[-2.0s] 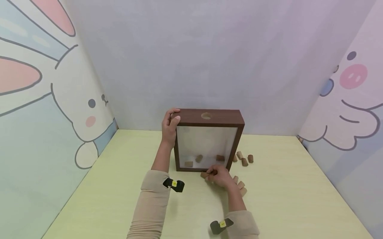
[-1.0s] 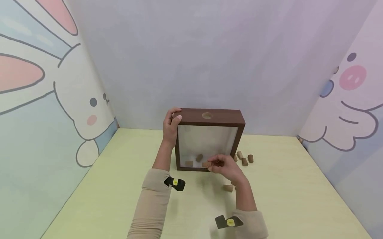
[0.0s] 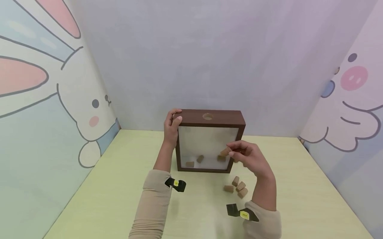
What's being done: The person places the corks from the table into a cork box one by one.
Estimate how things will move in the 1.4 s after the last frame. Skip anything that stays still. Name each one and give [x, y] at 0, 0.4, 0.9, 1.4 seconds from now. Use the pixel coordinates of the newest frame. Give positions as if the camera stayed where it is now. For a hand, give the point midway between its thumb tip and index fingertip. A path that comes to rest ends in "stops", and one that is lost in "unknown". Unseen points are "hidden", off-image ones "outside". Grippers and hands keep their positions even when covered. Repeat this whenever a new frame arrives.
brown cork: [225, 152] [238, 140] [237, 129] [232, 121]
right hand: [231, 152] [242, 139] [241, 127] [234, 119]

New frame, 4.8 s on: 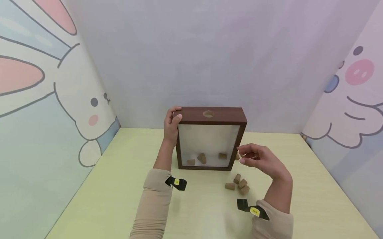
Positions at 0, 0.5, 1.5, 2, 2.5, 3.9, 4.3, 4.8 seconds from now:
tan cork: [244, 190] [244, 190] [244, 190] [244, 190] [246, 191] [242, 149] [240, 144] [238, 128]
right hand: [242, 157] [246, 170] [251, 191] [248, 194] [248, 193] [245, 154] [242, 147] [240, 131]

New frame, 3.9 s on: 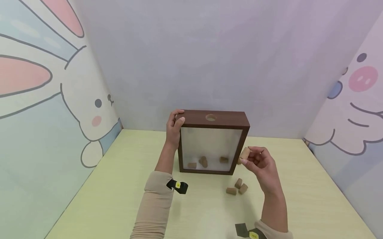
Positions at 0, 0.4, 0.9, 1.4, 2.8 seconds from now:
tan cork: [245, 153] [242, 148] [241, 132] [237, 122] [213, 111]
right hand: [248, 158] [245, 151] [242, 135] [240, 122] [214, 109]

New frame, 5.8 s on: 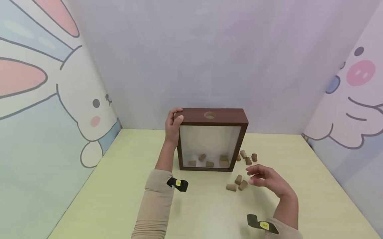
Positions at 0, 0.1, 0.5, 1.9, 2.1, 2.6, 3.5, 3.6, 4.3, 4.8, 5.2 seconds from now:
tan cork: [243, 185] [243, 185] [243, 185] [247, 176] [248, 168] [246, 159] [241, 149] [239, 146] [238, 126] [235, 116] [229, 111]
right hand: [251, 178] [251, 180] [248, 184] [248, 178] [250, 172] [247, 161] [242, 152] [240, 149] [238, 129] [236, 117] [231, 109]

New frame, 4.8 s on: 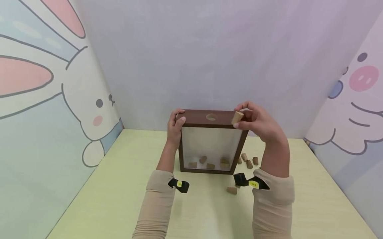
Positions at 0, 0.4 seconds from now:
tan cork: [237, 118] [231, 113]
right hand: [237, 119] [233, 112]

